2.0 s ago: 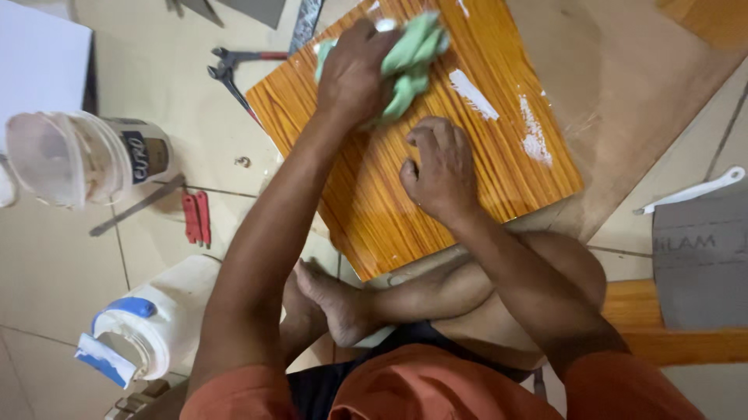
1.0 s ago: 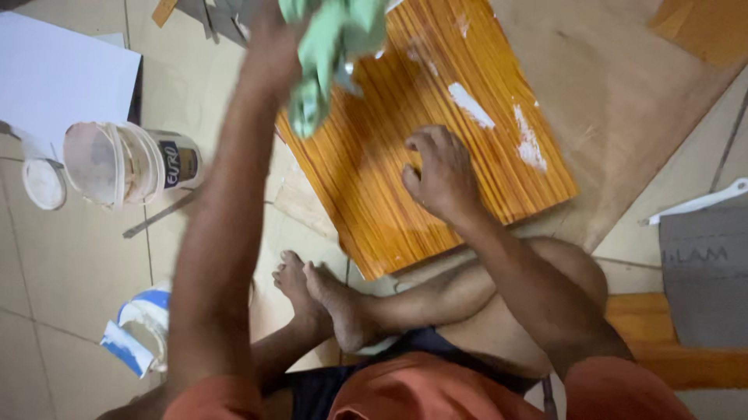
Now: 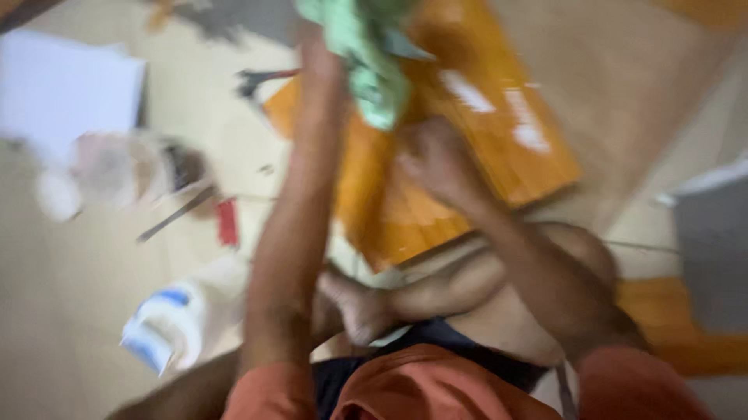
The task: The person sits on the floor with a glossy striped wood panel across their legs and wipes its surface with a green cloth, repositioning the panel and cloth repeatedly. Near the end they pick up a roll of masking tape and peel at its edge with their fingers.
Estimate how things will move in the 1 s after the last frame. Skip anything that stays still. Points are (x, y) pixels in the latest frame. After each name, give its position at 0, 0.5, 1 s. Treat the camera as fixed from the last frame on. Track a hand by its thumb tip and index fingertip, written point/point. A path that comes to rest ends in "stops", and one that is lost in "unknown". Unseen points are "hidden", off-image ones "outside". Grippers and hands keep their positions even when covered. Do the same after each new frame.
green cloth: (367, 52) (409, 138) (395, 173)
left hand: outside (403, 104)/(406, 83) (323, 194)/(325, 130)
right hand: (404, 158)/(408, 140) (395, 190)/(437, 81) (385, 181)/(391, 152)

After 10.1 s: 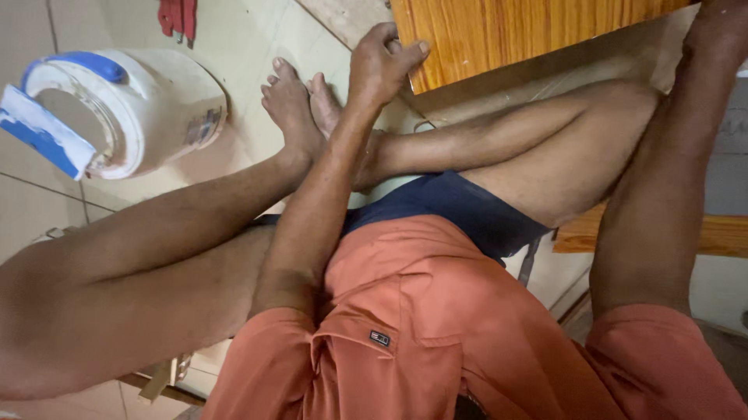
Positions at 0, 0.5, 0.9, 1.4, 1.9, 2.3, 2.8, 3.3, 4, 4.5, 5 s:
glossy striped wood panel: (532, 26) (530, 26) (540, 1) outside outside outside outside outside outside outside outside
left hand: (423, 47)/(406, 35) (422, 46)/(406, 35) (411, 65)/(404, 46) outside outside outside outside (564, 11)/outside outside unknown

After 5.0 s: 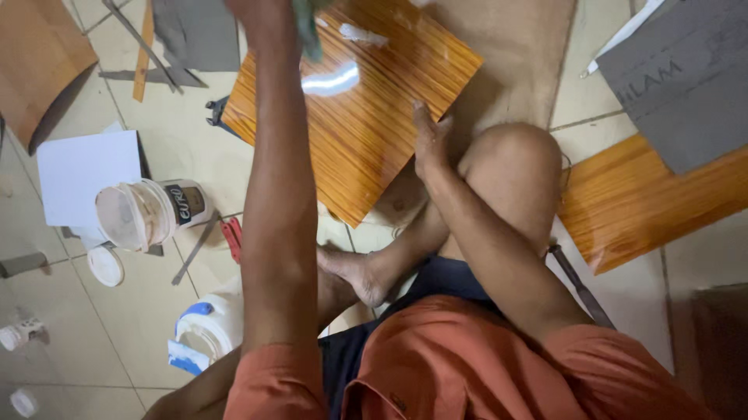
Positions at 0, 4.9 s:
right hand: (417, 92)/(425, 87) (432, 105)/(448, 88)

